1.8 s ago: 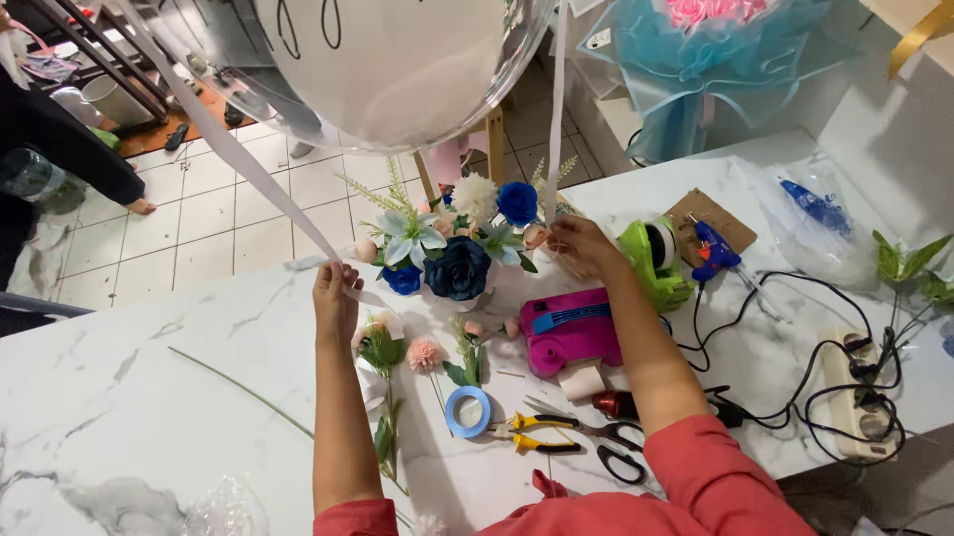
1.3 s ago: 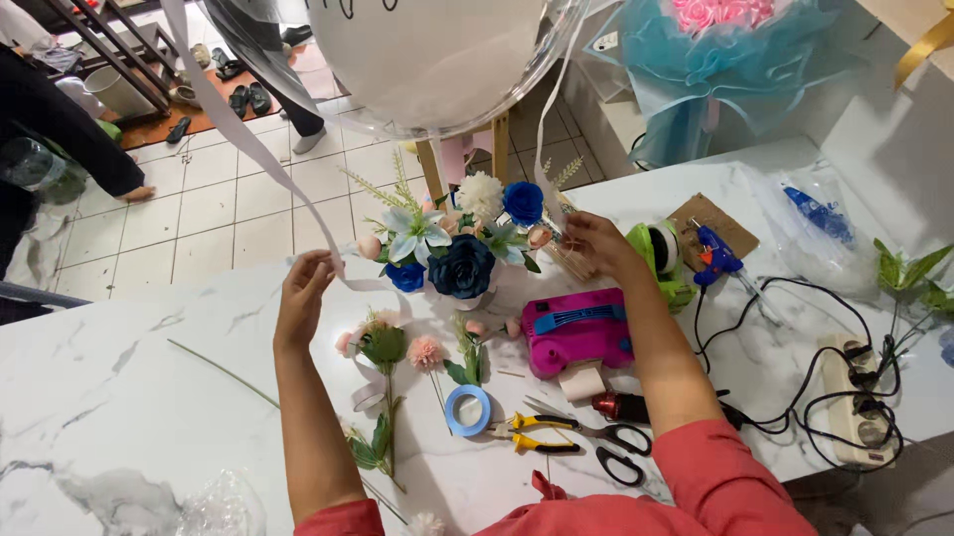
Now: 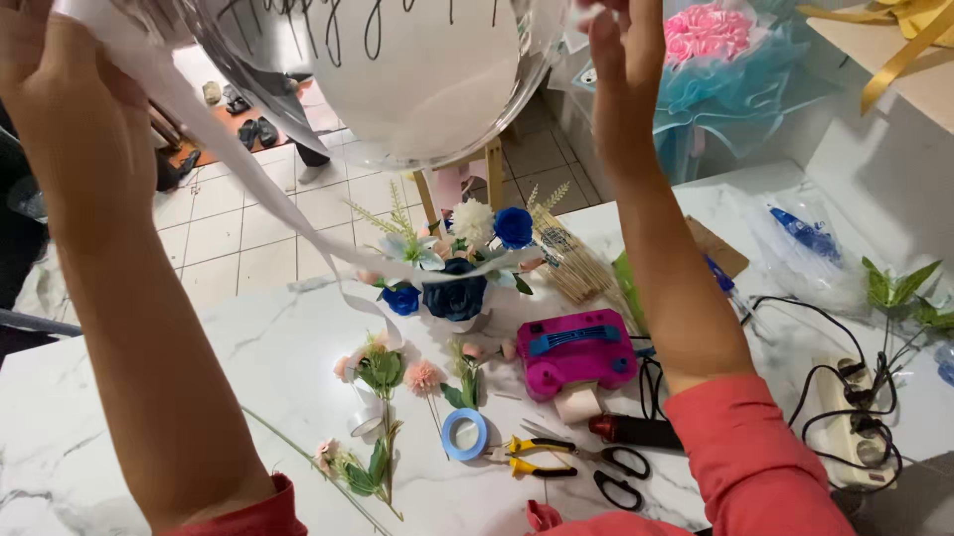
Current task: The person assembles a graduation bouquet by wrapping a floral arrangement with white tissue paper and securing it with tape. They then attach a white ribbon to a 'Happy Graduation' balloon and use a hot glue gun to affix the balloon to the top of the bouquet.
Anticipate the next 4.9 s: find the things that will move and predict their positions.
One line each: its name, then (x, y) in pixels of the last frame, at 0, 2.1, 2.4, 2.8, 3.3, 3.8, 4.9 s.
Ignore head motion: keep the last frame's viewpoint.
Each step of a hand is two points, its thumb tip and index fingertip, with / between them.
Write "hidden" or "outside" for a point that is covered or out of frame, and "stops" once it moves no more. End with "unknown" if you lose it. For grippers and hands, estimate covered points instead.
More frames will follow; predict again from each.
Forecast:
clear Happy Graduation balloon: (385, 67) (359, 63) (357, 6) outside outside stops
white ribbon: (261, 186) (519, 130) (521, 155) (536, 177) (551, 119) (563, 137) (540, 136)
left hand: (101, 11)/outside outside/(143, 45) (155, 25)/(178, 72) (223, 101)/(237, 120) (287, 178)/(301, 182) (329, 233)/(339, 240) (361, 281)/(368, 290)

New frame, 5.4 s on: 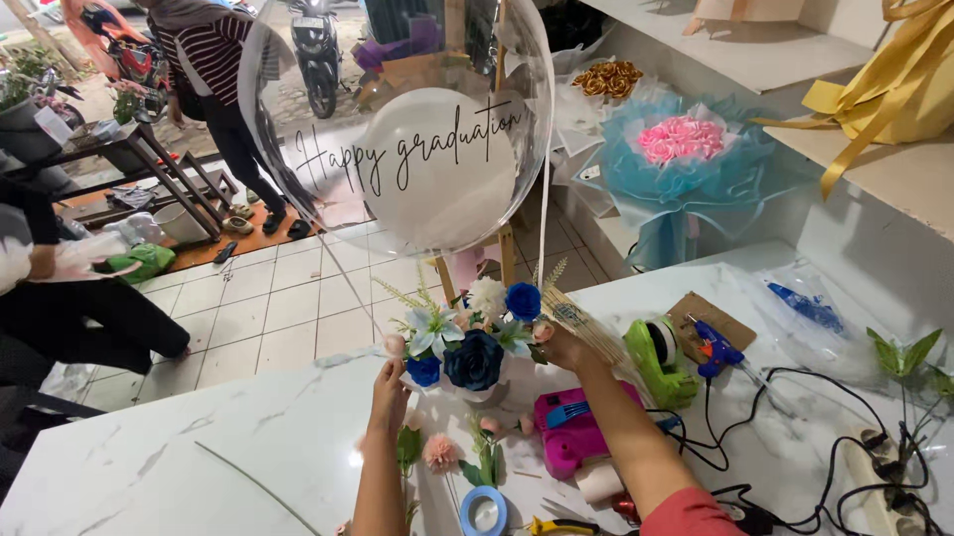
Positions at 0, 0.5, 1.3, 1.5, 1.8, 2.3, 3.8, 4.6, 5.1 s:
clear Happy Graduation balloon: (396, 116) (396, 116) (414, 119) (420, 126) (424, 141) (438, 147) (403, 215) (394, 229) (419, 218)
blue and white flower arrangement in a pot: (471, 342) (474, 345) (475, 345) (474, 348) (473, 348) (475, 347) (439, 368) stops
white ribbon: (544, 223) (544, 223) (552, 220) (553, 222) (555, 225) (561, 225) (513, 257) (469, 273) (476, 284)
left hand: (400, 355)/(405, 360) (428, 358)/(427, 353) (424, 355)/(428, 352) (423, 353)/(429, 348) (425, 355)/(430, 349) (426, 356)/(428, 351) (398, 361)/(387, 350) (437, 455)/(435, 451) (487, 446)/(492, 433)
right hand: (522, 324)/(525, 333) (541, 321)/(530, 328) (582, 295)/(573, 298) (613, 319)/(603, 316) (631, 342)/(620, 331) (645, 363)/(634, 333) (481, 402)/(481, 392) (464, 398)/(470, 412) (487, 417)/(486, 408)

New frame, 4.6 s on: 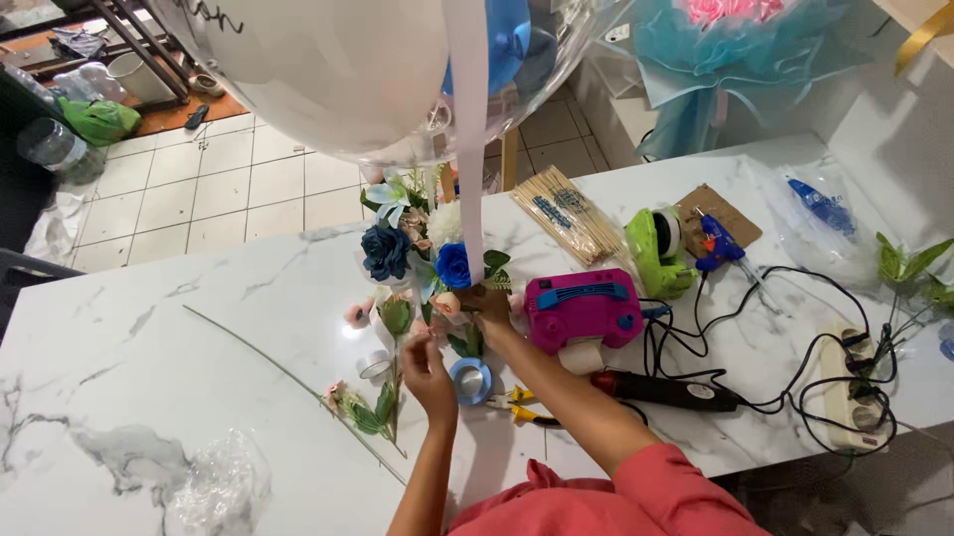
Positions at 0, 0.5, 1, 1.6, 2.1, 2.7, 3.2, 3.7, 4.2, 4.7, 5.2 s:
clear Happy Graduation balloon: (380, 67) (416, 37) stops
white ribbon: (470, 149) (478, 159) (426, 142) (439, 126) (438, 129) (454, 134) (455, 138) (453, 137) (447, 141) (430, 140) (426, 135)
blue hot glue gun: (717, 244) (717, 244) (717, 244) (724, 239) (764, 249) (662, 344) (665, 328) (649, 343) (645, 345) (651, 341) (762, 250)
left hand: (428, 339)/(425, 335) (480, 335)/(486, 322) (484, 333)/(483, 317) (487, 333)/(485, 306) (494, 324)/(499, 306) (532, 299)/(525, 274) (531, 306)/(521, 281) (534, 304)/(522, 280) (535, 306)/(522, 281) (536, 309)/(523, 283) (527, 314)/(515, 290)
right hand: (457, 285)/(462, 299) (481, 305)/(480, 297) (685, 260)/(677, 259) (712, 249)/(722, 250) (731, 276)/(740, 258) (652, 370)/(658, 349) (662, 359)/(630, 360) (637, 373)/(641, 356) (630, 375)/(639, 355) (636, 372)/(642, 354) (736, 270)/(733, 271)

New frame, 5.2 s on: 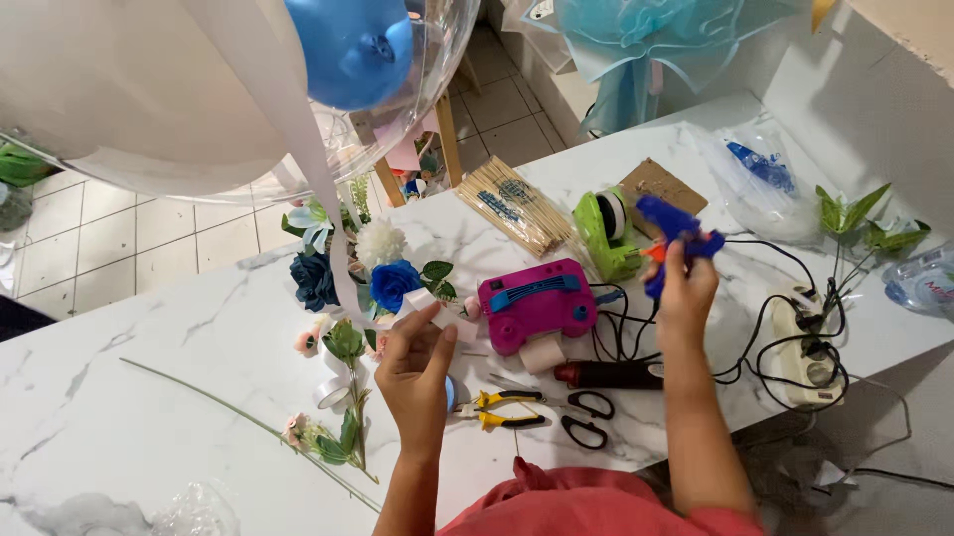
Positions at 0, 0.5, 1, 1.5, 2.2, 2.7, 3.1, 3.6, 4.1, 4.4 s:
clear Happy Graduation balloon: (224, 86) (224, 86) (224, 86) (224, 86) (242, 115) (222, 143) (251, 105) (223, 127) (220, 126) (265, 108)
white ribbon: (310, 161) (326, 168) (356, 188) (391, 194) (325, 198) (135, 286) (276, 207) (184, 240) (218, 237) (246, 222)
blue hot glue gun: (675, 234) (651, 222) stops
left hand: (451, 331)/(436, 308) (436, 356)/(432, 333) (448, 393)/(464, 384) (404, 349)/(376, 319) (408, 369)/(410, 340) (369, 365)/(372, 359) (381, 328)/(372, 319) (376, 320)/(387, 311) (366, 324)/(385, 322) (374, 320)/(386, 315)
right hand: (666, 247)/(666, 247) (630, 209)/(628, 200) (459, 390)/(459, 385) (468, 405)/(476, 399) (438, 309)/(434, 306) (407, 296)/(424, 302) (405, 295)/(429, 308) (407, 302)/(433, 311) (389, 310)/(404, 319) (387, 312)/(377, 304)

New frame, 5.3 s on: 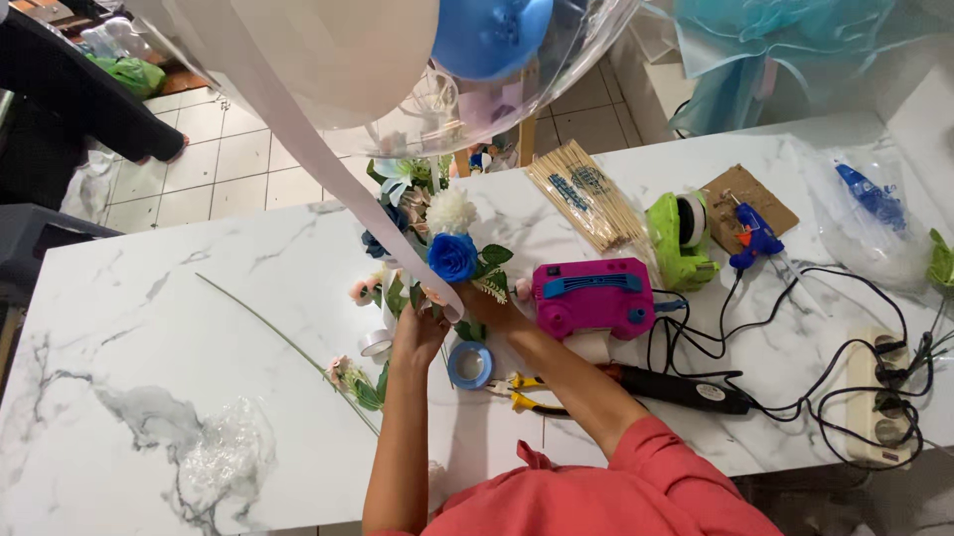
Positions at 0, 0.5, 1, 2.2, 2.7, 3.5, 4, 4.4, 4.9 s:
clear Happy Graduation balloon: (380, 67) (357, 65) (363, 69) (402, 64) (400, 62) (408, 55) (408, 53) (406, 49) (415, 50)
white ribbon: (328, 171) (321, 170) (318, 174) (356, 172) (350, 172) (353, 167) (357, 162) (348, 164) (364, 162)
left hand: (425, 282)/(434, 290) (418, 290)/(426, 295) (433, 296)/(431, 273) (437, 296)/(431, 298) (435, 293)/(430, 301) (436, 295)/(429, 296) (440, 300)/(428, 289) (438, 292)/(431, 285) (440, 288)/(430, 269)
right hand: (456, 290)/(443, 274) (451, 297)/(440, 271) (442, 306)/(434, 276) (446, 300)/(451, 284) (450, 298)/(443, 279) (451, 287)/(445, 265) (451, 299)/(445, 281) (453, 302)/(446, 281) (447, 307)/(455, 289)

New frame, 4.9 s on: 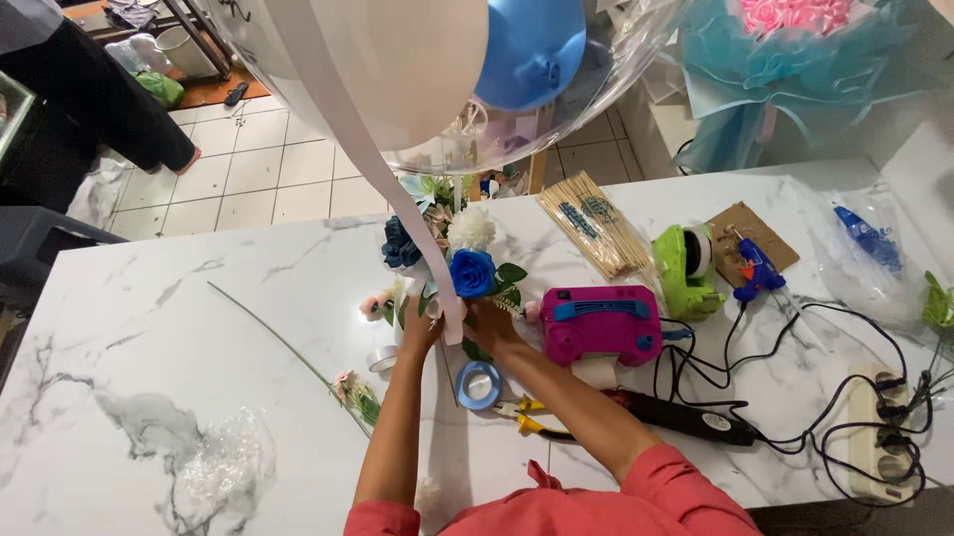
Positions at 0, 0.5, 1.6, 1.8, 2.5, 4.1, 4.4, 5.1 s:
clear Happy Graduation balloon: (440, 74) (430, 67) (433, 69) (425, 69) (428, 68) hidden outside outside
white ribbon: (380, 176) (364, 172) (456, 173) (453, 176) (486, 172) hidden (561, 98) (619, 69)
left hand: (446, 301)/(436, 282) (446, 301)/(442, 300) (467, 315)/(455, 302) (470, 316)/(457, 301) (482, 314)/(469, 313) unknown
right hand: (451, 319)/(459, 303) (455, 317)/(459, 303) (483, 315)/(475, 303) (482, 307)/(479, 279) (490, 304)/(490, 268) unknown

